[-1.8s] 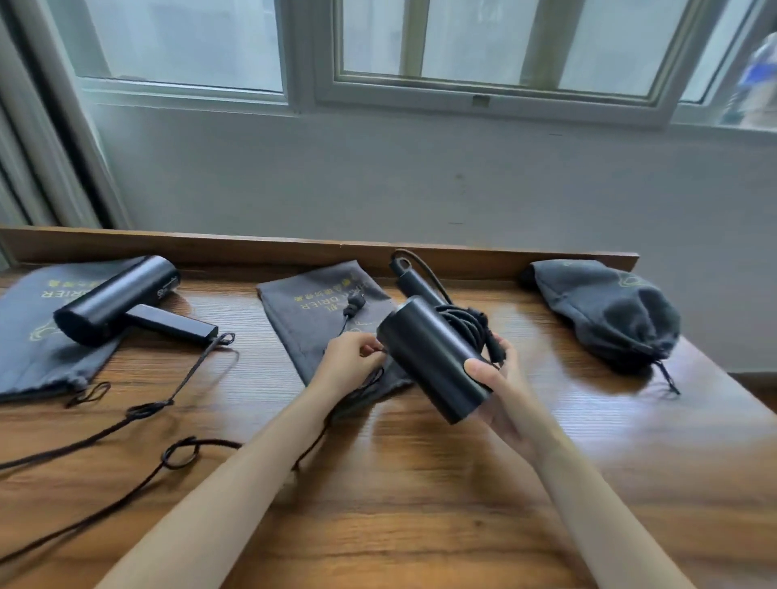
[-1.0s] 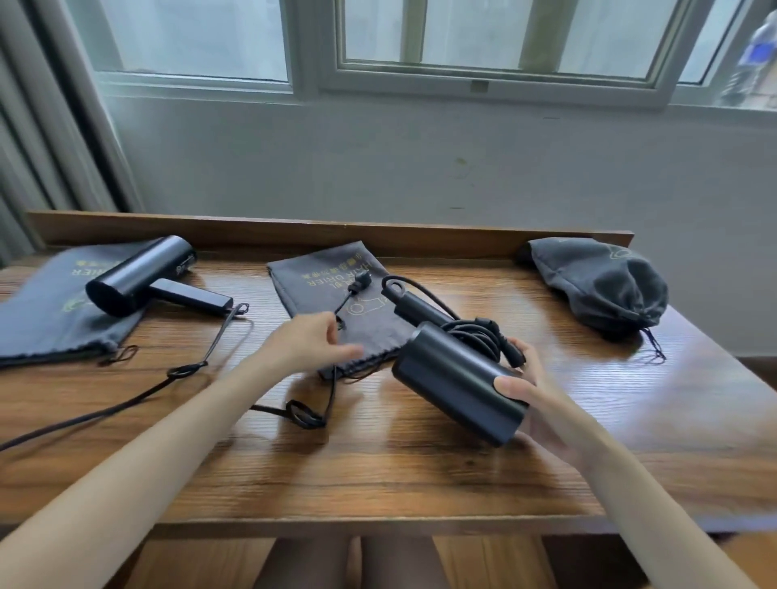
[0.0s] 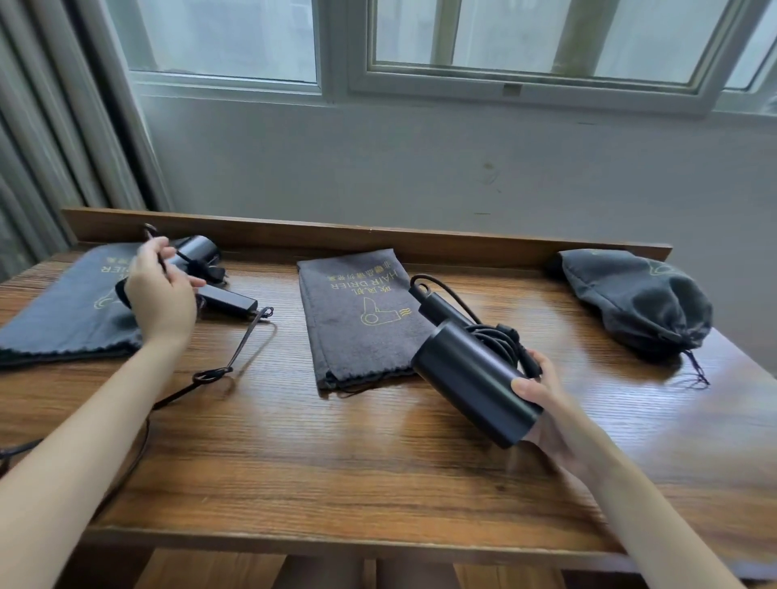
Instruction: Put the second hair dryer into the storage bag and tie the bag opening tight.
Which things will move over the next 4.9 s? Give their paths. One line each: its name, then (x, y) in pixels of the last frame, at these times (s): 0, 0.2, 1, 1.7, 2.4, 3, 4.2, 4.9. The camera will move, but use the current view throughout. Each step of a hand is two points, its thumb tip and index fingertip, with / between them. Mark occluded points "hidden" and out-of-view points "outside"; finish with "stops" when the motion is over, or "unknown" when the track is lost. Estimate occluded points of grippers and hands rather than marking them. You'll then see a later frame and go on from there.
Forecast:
black hair dryer with wrapped cord: (477, 374) (470, 373) (461, 370) (497, 403) (477, 400) (459, 380) (468, 364) (460, 352)
gray drawstring storage bag: (362, 318) (362, 318) (358, 309) (374, 308) (371, 307) (374, 309) (381, 300) (380, 293)
left hand: (155, 265)/(161, 239) (229, 296)/(242, 279) (361, 376)/(362, 366) (380, 296)/(370, 300) (351, 351)/(391, 317) (344, 377)/(355, 387) (415, 345)/(417, 357) (442, 307)/(451, 318)
right hand: (525, 402)/(500, 345) (512, 396)/(494, 341) (488, 388)/(491, 337) (562, 431)/(514, 362) (496, 413)/(510, 360) (473, 378)/(505, 345) (464, 350)/(514, 325) (428, 361)/(483, 310)

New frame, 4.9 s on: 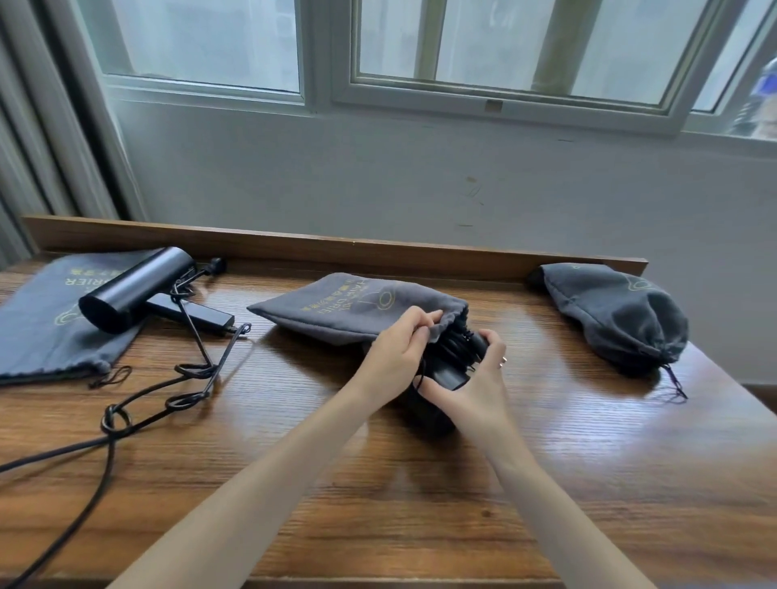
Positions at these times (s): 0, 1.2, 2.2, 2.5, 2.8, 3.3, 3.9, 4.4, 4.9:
gray drawstring storage bag: (362, 311) (360, 310) (380, 302) (384, 294) (383, 292) (413, 302) (425, 311) (415, 315) (423, 321)
left hand: (426, 324)/(435, 336) (459, 321)/(462, 331) (373, 363)/(365, 322) (388, 352)/(364, 304) (387, 344)/(358, 298) (368, 337)/(366, 335) (416, 335)/(401, 296) (363, 365)/(353, 373) (343, 326)/(337, 350)
right hand: (412, 381)/(467, 328) (398, 370)/(465, 325) (429, 369)/(423, 358) (467, 350)/(460, 327) (430, 333)/(430, 336) (435, 345)/(420, 330) (469, 373)/(442, 370) (504, 357)/(513, 372) (498, 352)/(498, 377)

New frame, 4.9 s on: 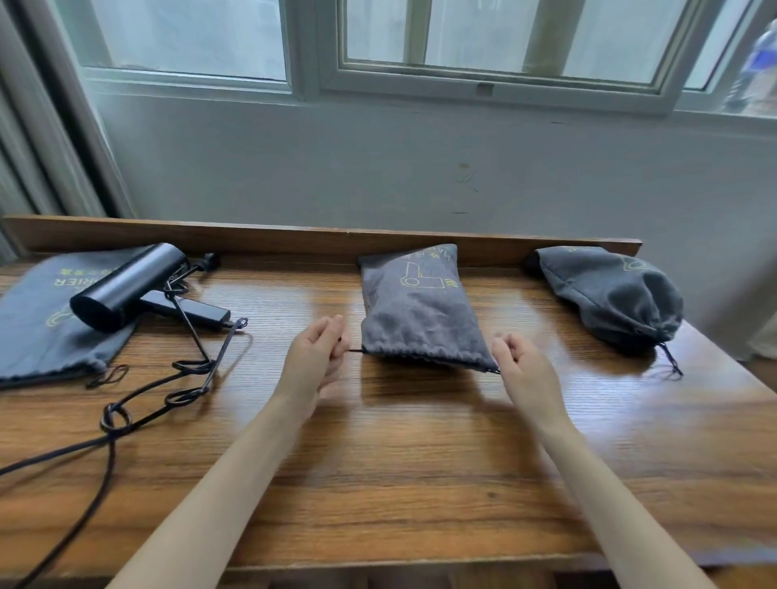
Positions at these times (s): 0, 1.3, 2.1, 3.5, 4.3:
left hand: (341, 316)/(336, 340) (387, 340)/(405, 353) (424, 358)/(430, 374) (408, 367)/(406, 385) (380, 358)/(387, 374)
right hand: (497, 336)/(498, 361) (443, 329)/(459, 351) (431, 346)/(424, 367) (424, 356)/(425, 365) (519, 339)/(508, 335)

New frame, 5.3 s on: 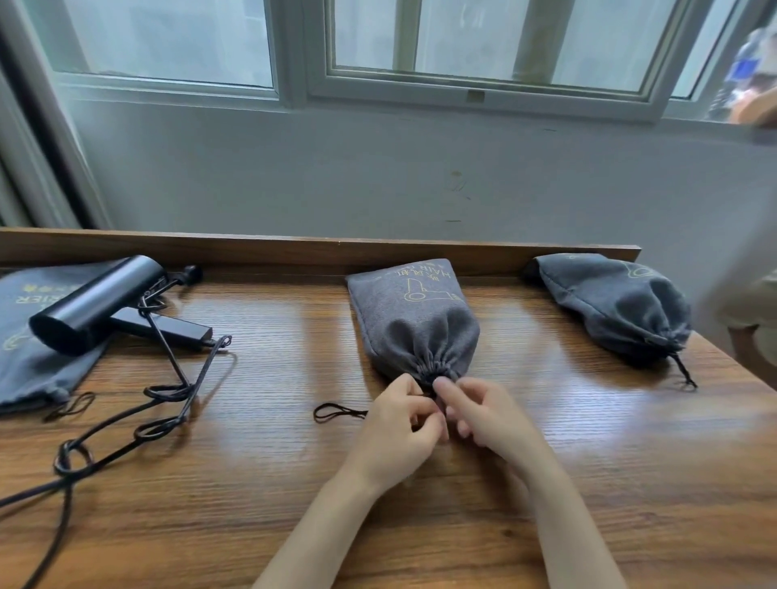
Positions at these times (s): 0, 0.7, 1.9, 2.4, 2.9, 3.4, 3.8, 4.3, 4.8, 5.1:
left hand: (444, 416)/(451, 438) (385, 373)/(394, 399) (409, 363)/(419, 368) (448, 393)/(451, 407) (425, 406)/(413, 420) (414, 391)/(416, 411) (406, 377)/(419, 400) (391, 366)/(391, 388) (380, 377)/(381, 403) (392, 397)/(414, 412)
right hand: (436, 384)/(442, 411) (476, 368)/(472, 376) (471, 356)/(459, 367) (443, 373)/(419, 366) (421, 388)/(410, 385) (456, 362)/(452, 370) (457, 356)/(461, 362) (460, 384)/(470, 375) (454, 397)/(455, 378) (428, 402)/(422, 411)

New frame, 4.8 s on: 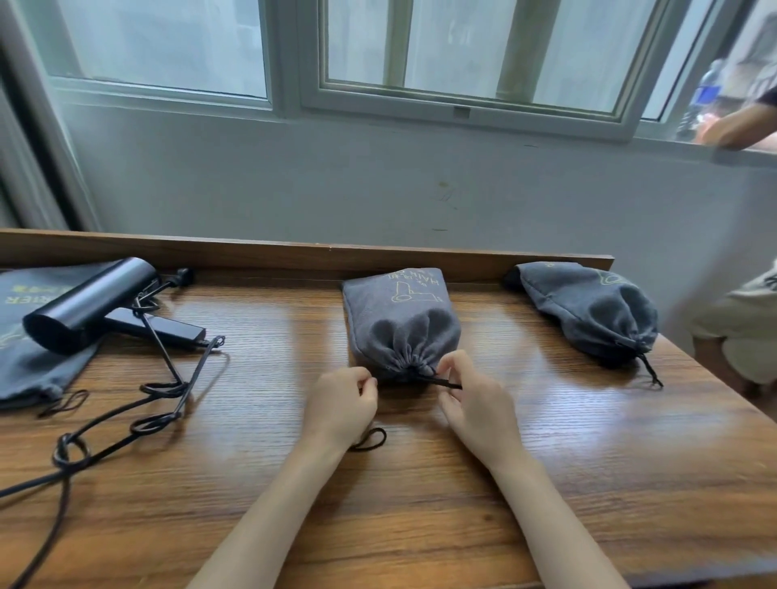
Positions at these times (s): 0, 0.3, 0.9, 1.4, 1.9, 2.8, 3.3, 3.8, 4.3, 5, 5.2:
left hand: (370, 375)/(370, 400) (381, 393)/(402, 406) (396, 394)/(413, 396) (410, 380)/(417, 386) (411, 380)/(408, 402) (395, 377)/(403, 379) (406, 388)/(413, 392) (411, 388)/(419, 392) (405, 387)/(411, 390) (407, 381)/(410, 380) (399, 384)/(406, 379)
right hand: (439, 394)/(440, 376) (415, 398)/(409, 406) (406, 404)/(400, 405) (406, 406)/(400, 419) (411, 407)/(407, 430) (444, 375)/(440, 391) (441, 386)/(434, 382) (412, 390)/(402, 395) (417, 381)/(427, 377) (441, 364)/(439, 370) (453, 357)/(450, 358)

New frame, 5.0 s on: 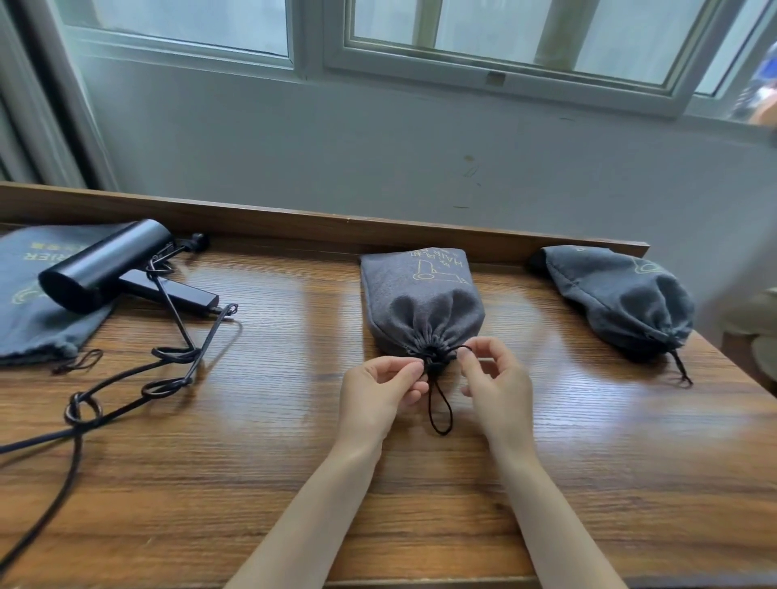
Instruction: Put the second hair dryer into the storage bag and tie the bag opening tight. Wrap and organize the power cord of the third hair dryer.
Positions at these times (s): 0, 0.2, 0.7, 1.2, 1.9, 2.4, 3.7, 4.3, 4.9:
gray drawstring storage bag: (422, 304) (425, 304) (426, 303) (427, 310) (434, 285) (562, 260) (481, 227) stops
black hair dryer with loose cord: (108, 267) (108, 267) (108, 267) (108, 267) (108, 267) (108, 267) (108, 267) (111, 262) (224, 274)
left hand: (422, 362)/(425, 361) (413, 364)/(422, 360) (407, 365)/(415, 360) (397, 358)/(398, 345) (425, 283)/(388, 285) (539, 266)/(495, 266) (133, 390)/(129, 353) (157, 371)/(160, 335) (317, 352)/(332, 325)
right hand: (459, 347)/(458, 352) (472, 340)/(470, 341) (482, 336)/(477, 341) (473, 349)/(471, 355) (443, 299)/(444, 287) (561, 281)/(560, 275) (196, 349)/(160, 331) (199, 380)/(203, 349) (379, 340)/(384, 332)

